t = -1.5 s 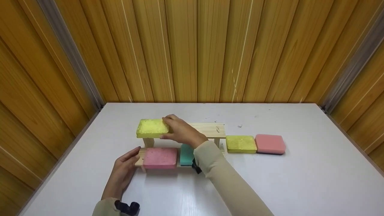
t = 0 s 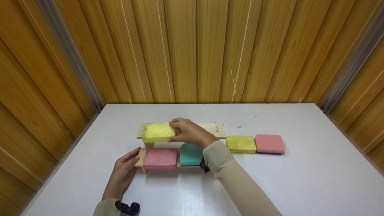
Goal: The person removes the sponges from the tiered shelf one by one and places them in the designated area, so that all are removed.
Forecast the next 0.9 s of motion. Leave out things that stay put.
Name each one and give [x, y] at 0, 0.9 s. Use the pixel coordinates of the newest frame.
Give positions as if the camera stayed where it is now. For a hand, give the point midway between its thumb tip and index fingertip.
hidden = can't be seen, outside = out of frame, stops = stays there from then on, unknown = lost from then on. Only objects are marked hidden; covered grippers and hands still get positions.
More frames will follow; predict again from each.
right hand: [171, 138] [182, 141]

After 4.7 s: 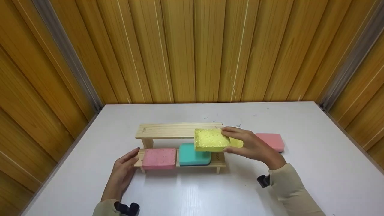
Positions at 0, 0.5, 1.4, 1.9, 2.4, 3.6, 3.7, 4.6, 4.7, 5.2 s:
bright yellow sponge: [212, 140] [221, 141] [232, 143] [238, 144] [242, 146] [244, 154] [244, 155] [244, 159] stops
right hand: [227, 144] [235, 146] [247, 148] [252, 149] [257, 152] [258, 159] [258, 159] [258, 161] stops

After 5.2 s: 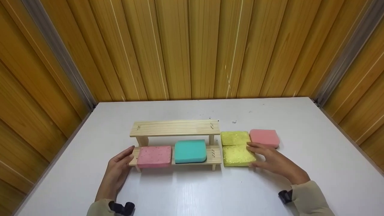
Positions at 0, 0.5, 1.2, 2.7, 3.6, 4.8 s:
right hand: [252, 158] [252, 158] [252, 156] [242, 148] [227, 147] [210, 151]

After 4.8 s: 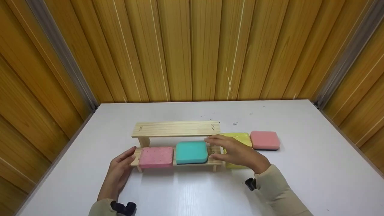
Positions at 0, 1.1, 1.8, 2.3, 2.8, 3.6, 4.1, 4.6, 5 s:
teal sponge: [192, 152] [192, 152] [192, 153] [193, 156] [194, 157] [199, 159] [202, 158] [206, 158] [210, 158]
right hand: [211, 151] [194, 155] [191, 156] [191, 159] [192, 160] [198, 162] [202, 162] [206, 161] [211, 161]

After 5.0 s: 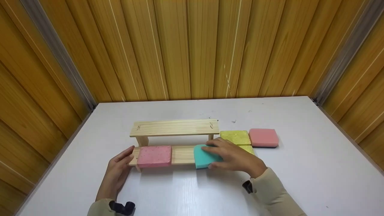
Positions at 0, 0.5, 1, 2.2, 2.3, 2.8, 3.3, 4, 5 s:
teal sponge: [209, 156] [215, 155] [223, 153] [242, 151] [244, 152] [250, 152] [256, 151] [262, 150] [268, 149]
right hand: [209, 160] [215, 159] [223, 156] [243, 155] [244, 155] [250, 155] [258, 154] [263, 153] [270, 153]

